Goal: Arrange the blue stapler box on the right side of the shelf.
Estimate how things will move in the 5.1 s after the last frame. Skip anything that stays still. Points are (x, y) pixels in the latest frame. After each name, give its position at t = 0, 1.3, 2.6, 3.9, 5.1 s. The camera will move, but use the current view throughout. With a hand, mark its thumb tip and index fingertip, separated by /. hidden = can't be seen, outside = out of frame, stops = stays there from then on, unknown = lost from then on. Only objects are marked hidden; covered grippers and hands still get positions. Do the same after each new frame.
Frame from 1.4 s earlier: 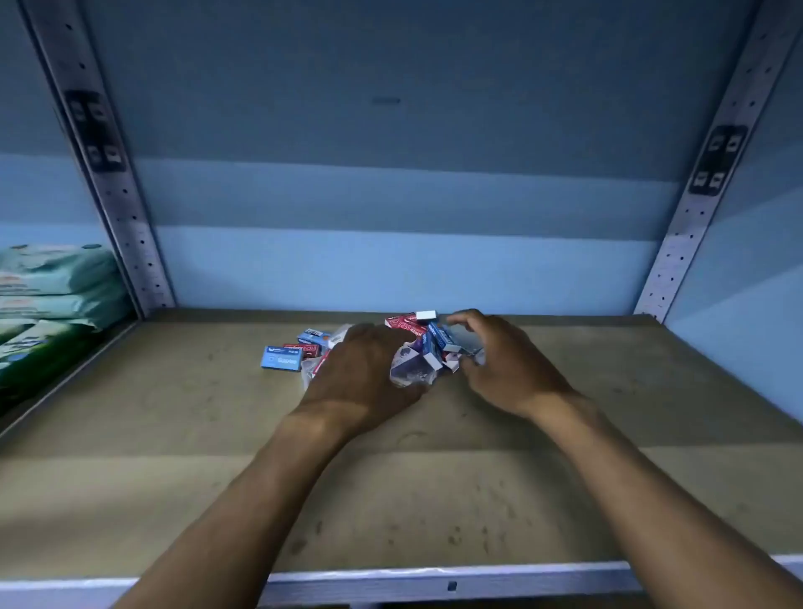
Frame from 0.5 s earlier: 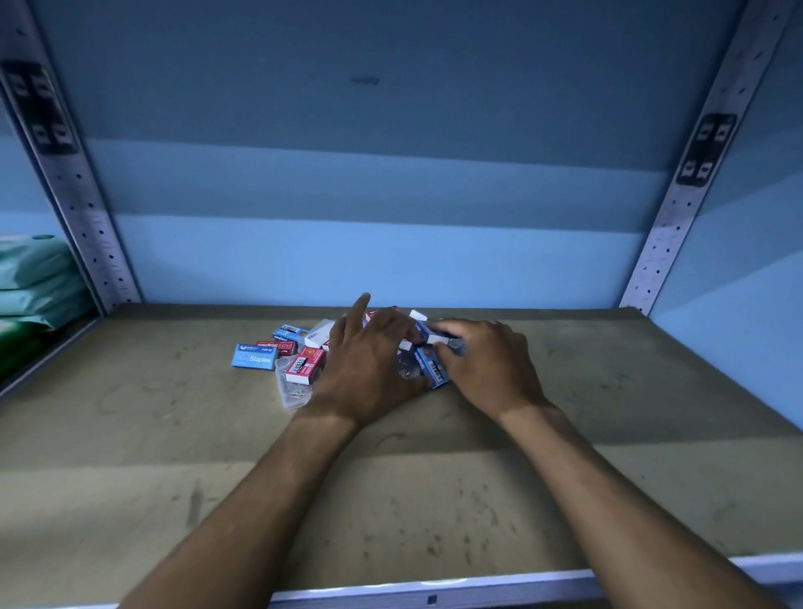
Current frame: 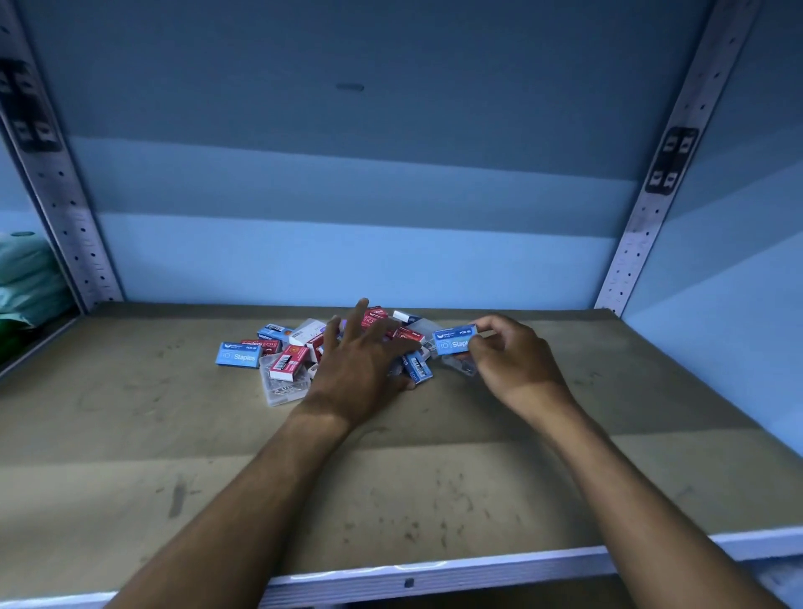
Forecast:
blue staples box: (455, 339) (469, 433) (619, 469) (741, 536) (704, 526)
blue staples box: (417, 367) (413, 439) (539, 477) (679, 539) (614, 527)
left hand: (412, 375)/(419, 337) (410, 431)/(414, 406) (530, 460)/(527, 444) (650, 495)/(627, 466) (442, 412)/(405, 350)
right hand: (477, 341)/(463, 337) (515, 420)/(473, 410) (598, 435)/(582, 424) (680, 471)/(658, 458) (461, 392)/(472, 332)

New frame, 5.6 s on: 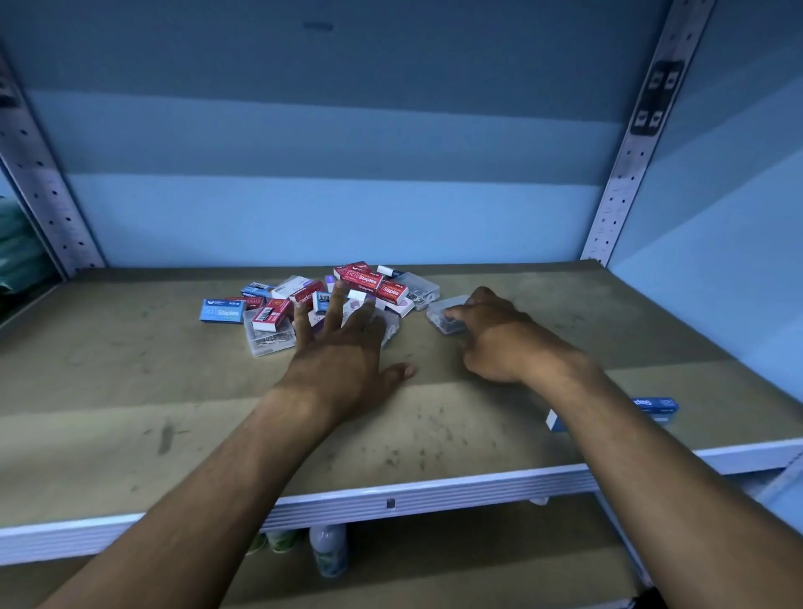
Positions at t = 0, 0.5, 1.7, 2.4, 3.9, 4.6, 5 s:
clear paperclip box with purple label: (386, 325) (394, 349) (403, 334) (396, 360) (364, 376) (327, 375) (171, 407)
clear paperclip box with purple label: (447, 315) (450, 338) (465, 334) (478, 362) (455, 371) (422, 374) (291, 398)
left hand: (412, 358)/(387, 312) (365, 368)/(415, 308) (411, 349)/(413, 303) (426, 365)/(408, 324) (389, 371)/(393, 335) (340, 371)/(342, 342) (179, 408)/(191, 374)
right hand: (467, 344)/(441, 318) (437, 363)/(431, 318) (485, 317)/(459, 324) (470, 350)/(462, 335) (454, 373)/(431, 342) (423, 356)/(414, 342) (309, 375)/(303, 354)

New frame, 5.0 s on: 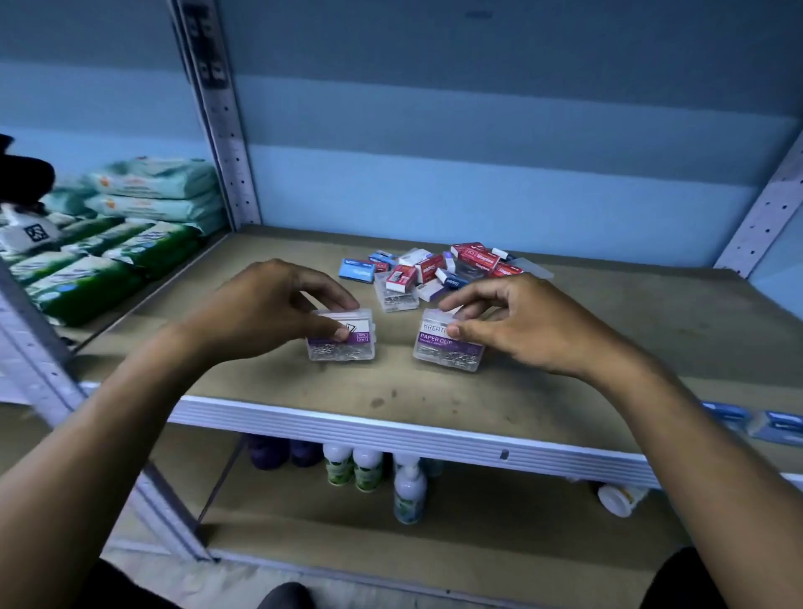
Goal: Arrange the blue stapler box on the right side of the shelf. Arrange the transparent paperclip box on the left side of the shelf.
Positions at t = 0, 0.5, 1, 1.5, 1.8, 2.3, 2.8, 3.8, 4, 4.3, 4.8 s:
clear paperclip box with purple label: (341, 335) (255, 352) (258, 345) stops
clear paperclip box with purple label: (449, 340) (328, 362) (368, 369) stops
white and purple staples box: hidden hidden hidden (453, 312) (453, 312) (459, 318) (459, 338) (457, 344) (458, 343) (457, 343) (417, 359)
white and purple staples box: (430, 290) (430, 290) (430, 290) (430, 290) (430, 290) (492, 291) (515, 333) (518, 342) (517, 341) (514, 343) (490, 365)
left hand: (347, 337)/(356, 312) (264, 352)/(282, 322) (297, 311)/(308, 284) (445, 317)/(443, 294) (459, 322)/(448, 308) (466, 333)/(458, 307) (460, 349)/(459, 328) (460, 333)/(470, 313) (464, 347)/(475, 319) (464, 343)/(477, 334) (427, 361)/(438, 350)
right hand: (447, 330)/(441, 312) (341, 351)/(336, 330) (357, 320)/(352, 317) (515, 316)/(482, 311) (521, 320)/(487, 285) (504, 325)/(470, 299) (497, 342)/(488, 331) (520, 328)/(495, 324) (510, 336)/(491, 325) (518, 338)/(491, 330) (495, 360)/(470, 344)

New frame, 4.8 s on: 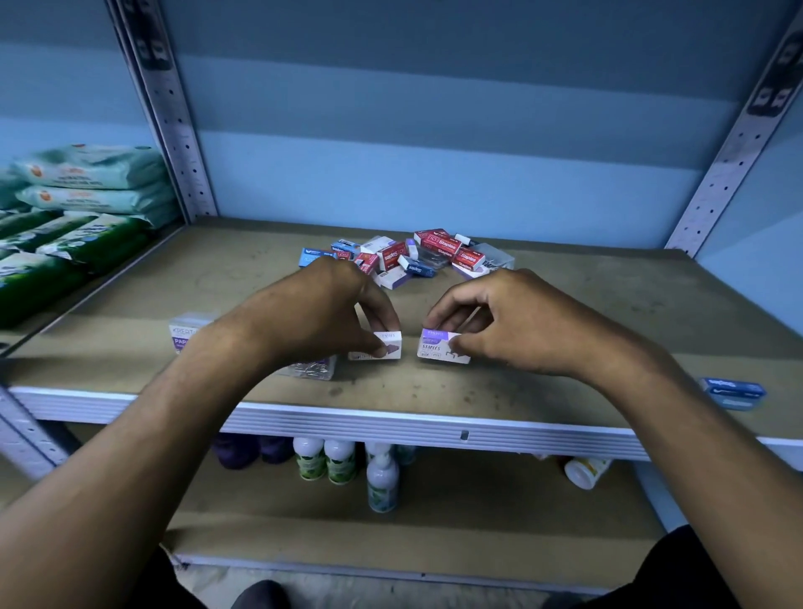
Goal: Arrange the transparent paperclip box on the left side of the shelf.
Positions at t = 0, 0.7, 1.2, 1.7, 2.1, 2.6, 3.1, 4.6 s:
white and purple staples box: (376, 345) (385, 369) stops
white and purple staples box: (444, 347) (450, 374) stops
red staples box: (365, 264) (365, 264) (365, 264) (365, 264) (363, 268) (366, 264) (393, 275) (411, 316)
red staples box: (468, 257) (468, 257) (468, 257) (468, 257) (461, 263) (465, 271) (470, 287) (461, 318)
left hand: (385, 346)/(396, 335) (398, 371)/(412, 357) (398, 336)/(402, 311) (380, 291)/(374, 252) (375, 290)/(381, 264) (368, 267)/(371, 260) (389, 254)/(388, 262) (411, 313)/(427, 297)
right hand: (453, 342)/(427, 328) (455, 373)/(428, 357) (444, 329)/(439, 329) (450, 272)/(450, 244) (457, 276)/(456, 263) (473, 281)/(454, 272) (489, 290)/(464, 274) (471, 325)/(452, 295)

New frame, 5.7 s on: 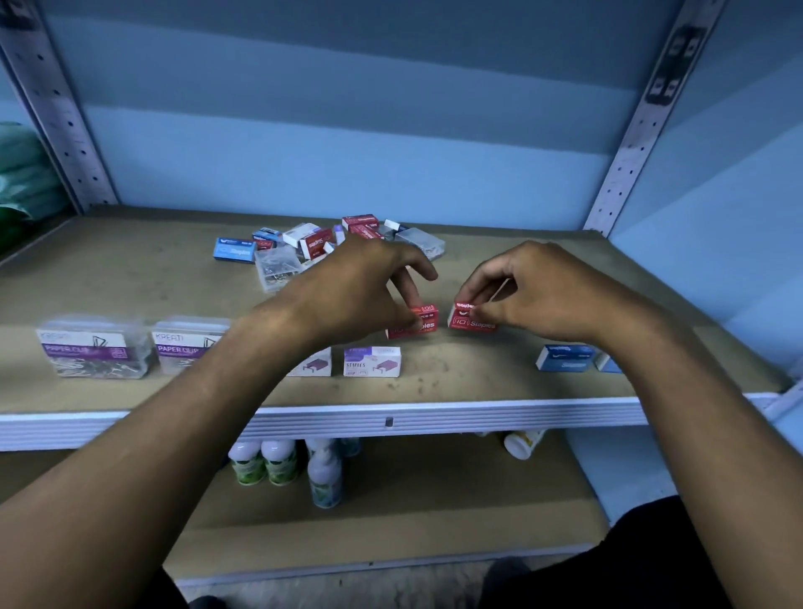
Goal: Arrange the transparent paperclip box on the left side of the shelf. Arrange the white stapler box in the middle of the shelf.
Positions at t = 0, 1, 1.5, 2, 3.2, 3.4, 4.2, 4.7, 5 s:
red staples box: (415, 320) (447, 357) stops
red staples box: (472, 318) (504, 359) stops
clear paperclip box with purple label: (279, 267) (279, 267) (279, 267) hidden (336, 300) (336, 300) (354, 300) (358, 298) (361, 286)
clear paperclip box with purple label: (422, 242) (422, 242) (422, 242) (422, 242) (433, 289) (433, 289) (434, 303) stops
left hand: (415, 314)/(437, 279) (456, 356)/(484, 303) (409, 313)/(410, 277) (323, 300)/(298, 274) (334, 316)/(341, 274) (334, 320)/(346, 280) (354, 273)/(363, 276) (366, 313)/(368, 268) (379, 283)/(372, 244)
right hand: (475, 313)/(458, 305) (500, 349)/(480, 343) (463, 298)/(452, 298) (440, 269)/(427, 233) (431, 302)/(438, 276) (436, 295)/(434, 279) (452, 277)/(431, 292) (427, 304)/(419, 280) (433, 305)/(422, 280)

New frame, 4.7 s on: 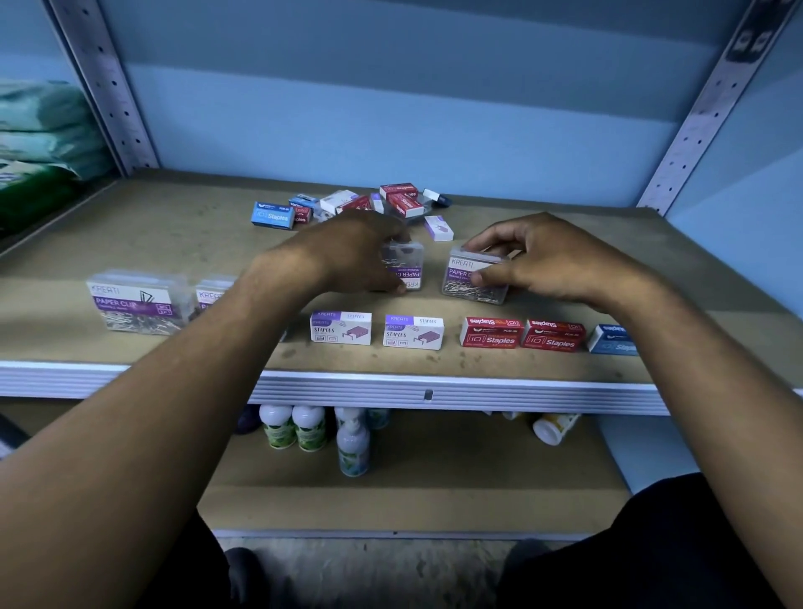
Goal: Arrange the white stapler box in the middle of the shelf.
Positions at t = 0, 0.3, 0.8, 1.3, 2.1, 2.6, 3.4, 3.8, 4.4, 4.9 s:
clear paperclip box with purple label: (400, 266) (405, 253) (387, 266) (367, 254) (189, 244) (182, 263) stops
clear paperclip box with purple label: (476, 276) (477, 277) (476, 277) (453, 279) (285, 255) (255, 262) (263, 267) stops
light blue staples box: (272, 215) (272, 215) (272, 215) (272, 215) (272, 215) (272, 215) (272, 215) (272, 215) (279, 220) (306, 180)
dark blue staples box: hidden hidden hidden hidden hidden hidden hidden (374, 218) (382, 240) (378, 230)
left hand: (406, 284)/(409, 237) (422, 251)/(417, 210) (382, 266)/(395, 237) (362, 253)/(387, 229) (183, 244)/(216, 213) (171, 263)/(199, 234) (230, 226)/(243, 192) (266, 201)/(278, 163) (274, 232)/(287, 209) (308, 202)/(308, 167)
right hand: (472, 276)/(463, 252) (477, 278)/(466, 251) (473, 277)/(464, 251) (449, 278)/(442, 253) (289, 245)/(280, 219) (264, 253)/(249, 235) (346, 236)/(338, 223) (352, 232)/(355, 214) (390, 246)/(363, 230) (382, 235)/(374, 220)

